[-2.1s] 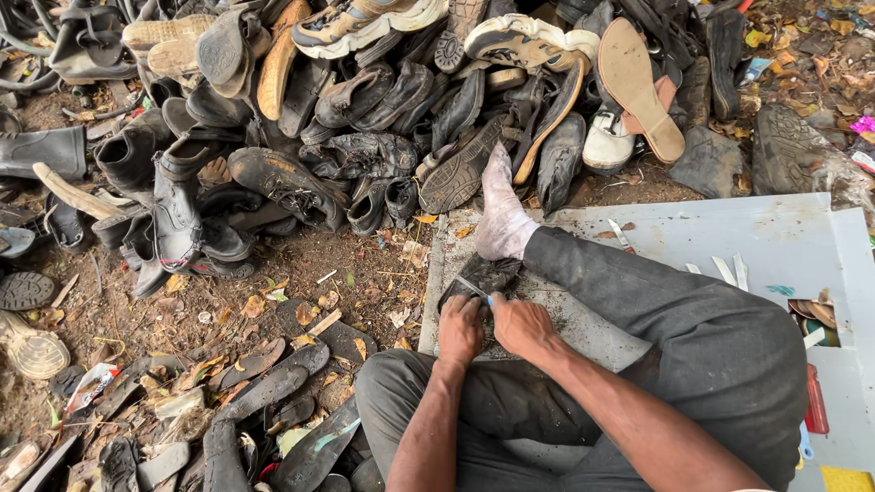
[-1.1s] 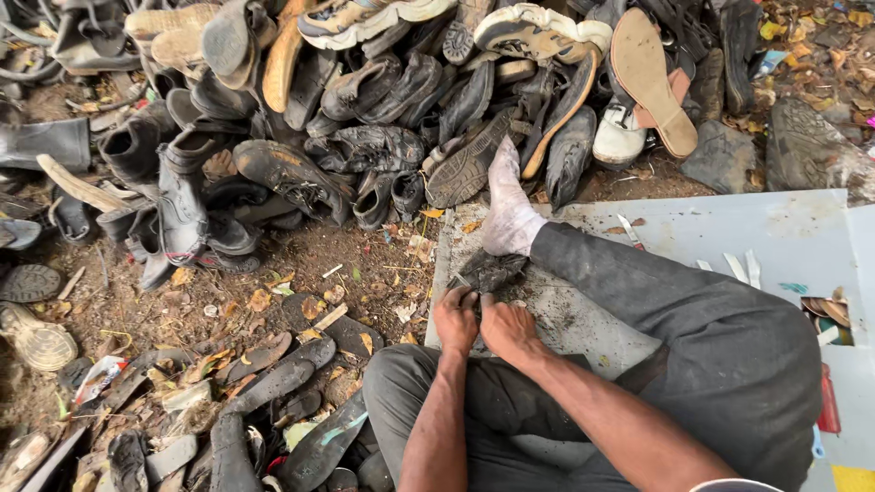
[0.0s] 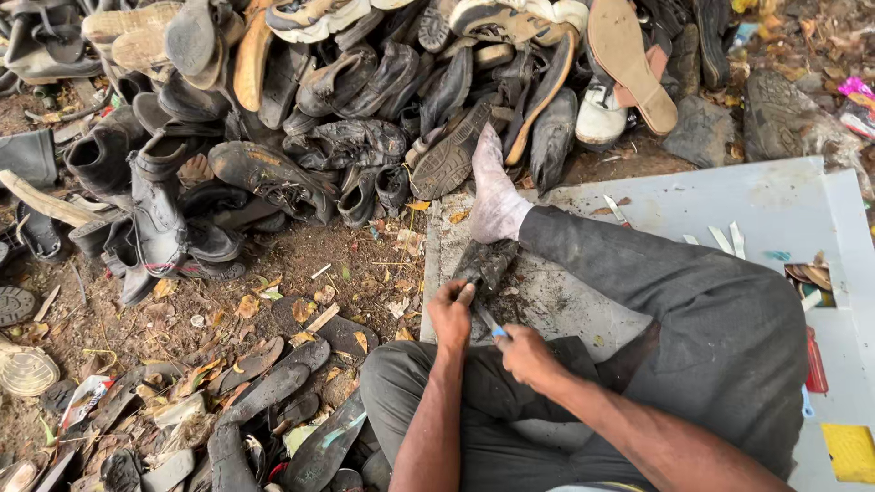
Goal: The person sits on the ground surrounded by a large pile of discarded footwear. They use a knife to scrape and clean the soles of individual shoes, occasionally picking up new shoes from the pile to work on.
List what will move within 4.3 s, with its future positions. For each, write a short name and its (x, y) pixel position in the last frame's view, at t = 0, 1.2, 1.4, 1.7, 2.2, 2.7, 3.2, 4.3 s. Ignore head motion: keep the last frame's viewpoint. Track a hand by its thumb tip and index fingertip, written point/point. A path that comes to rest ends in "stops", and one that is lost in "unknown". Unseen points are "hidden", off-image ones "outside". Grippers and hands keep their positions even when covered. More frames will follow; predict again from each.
blue-handled knife: (495, 328) (535, 327) (529, 303) (531, 311) (526, 326) (527, 330) (548, 341) (521, 301)
worn black shoe (upper): (484, 267) (507, 265) (512, 263) (515, 268) (521, 267) (521, 270) (510, 269) (450, 286)
left hand: (474, 290)/(469, 285) (523, 293)/(506, 295) (522, 290)/(509, 290) (520, 288)/(510, 283) (512, 281)/(510, 277) (508, 291)/(527, 282) (538, 318)/(541, 312) (501, 264)/(493, 266)
right hand: (499, 340)/(498, 347) (536, 331)/(540, 337) (530, 321)/(534, 328) (532, 330)/(530, 334) (520, 327)/(518, 330) (524, 341)/(520, 341) (545, 347)/(539, 348) (522, 303)/(528, 307)

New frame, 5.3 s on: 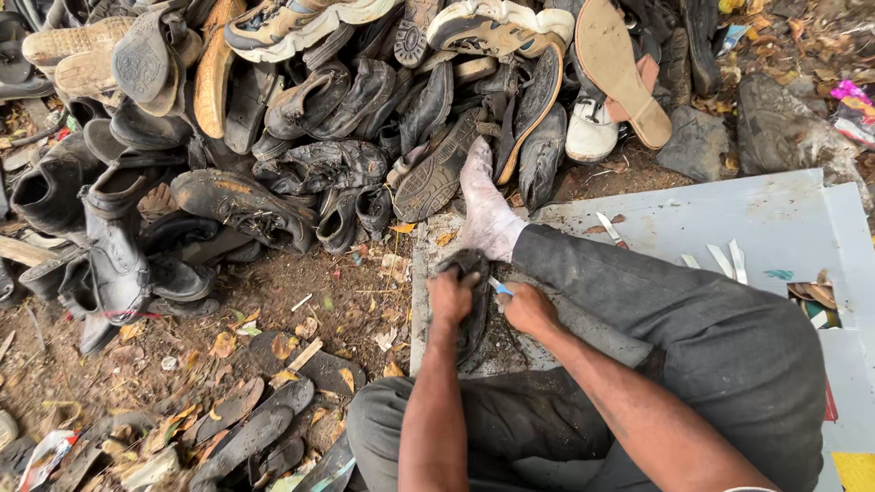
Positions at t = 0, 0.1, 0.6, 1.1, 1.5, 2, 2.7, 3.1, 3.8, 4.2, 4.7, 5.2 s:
blue-handled knife: (499, 287) (495, 283) (500, 306) (497, 369) (497, 358) (503, 356) (531, 345) (511, 394) (516, 359) (511, 316) (477, 283) (464, 271)
worn black shoe (upper): (466, 301) (462, 299) (463, 300) (448, 299) (467, 280) (457, 289) (474, 288) (481, 291) (457, 312) (449, 308) (448, 305) (444, 298)
left hand: (475, 273)/(468, 276) (473, 271)/(465, 276) (461, 269)/(461, 268) (447, 261)/(445, 257) (499, 299)/(452, 277) (485, 327)/(478, 335) (500, 300)/(501, 319) (500, 296)/(494, 313) (453, 328)/(432, 305) (463, 301)/(438, 277) (462, 299)/(450, 291) (460, 302)/(453, 295)
right hand: (503, 293)/(504, 285) (499, 296)/(501, 294) (506, 327)/(511, 323) (499, 372)/(502, 370) (501, 367)/(502, 362) (511, 364)/(513, 361) (534, 356)/(538, 357) (515, 407)/(522, 407) (522, 372)/(528, 367) (521, 339)/(517, 312) (498, 296)/(479, 270) (483, 281)/(459, 263)

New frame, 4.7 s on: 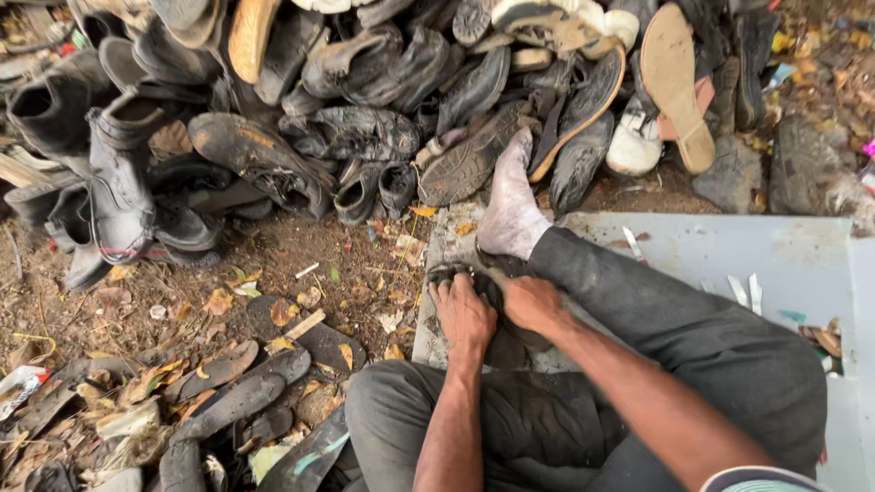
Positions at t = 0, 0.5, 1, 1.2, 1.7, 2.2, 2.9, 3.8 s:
blue-handled knife: (498, 280) (486, 266) (496, 283) (509, 293) (524, 355) (564, 339) (589, 316) (526, 333)
worn black shoe (upper): (468, 298) (466, 291) (467, 296) (465, 301) (429, 308) (237, 415) hidden hidden
dark detached shoe sole: (520, 298) (520, 298) (520, 298) (520, 298) (520, 298) (520, 298) (531, 315) hidden
left hand: (482, 294)/(471, 284) (481, 296)/(476, 288) (477, 298)/(478, 295) (470, 304)/(471, 299) (426, 313)/(423, 302) (350, 344)/(318, 347) (520, 333)/(524, 337) (327, 198)/(305, 201)
right hand: (517, 296)/(501, 268) (503, 279)/(481, 258) (519, 290)/(499, 272) (529, 317)/(511, 300) (544, 369)/(521, 350) (572, 352)/(567, 327) (592, 330)/(594, 306) (534, 345)/(529, 325)

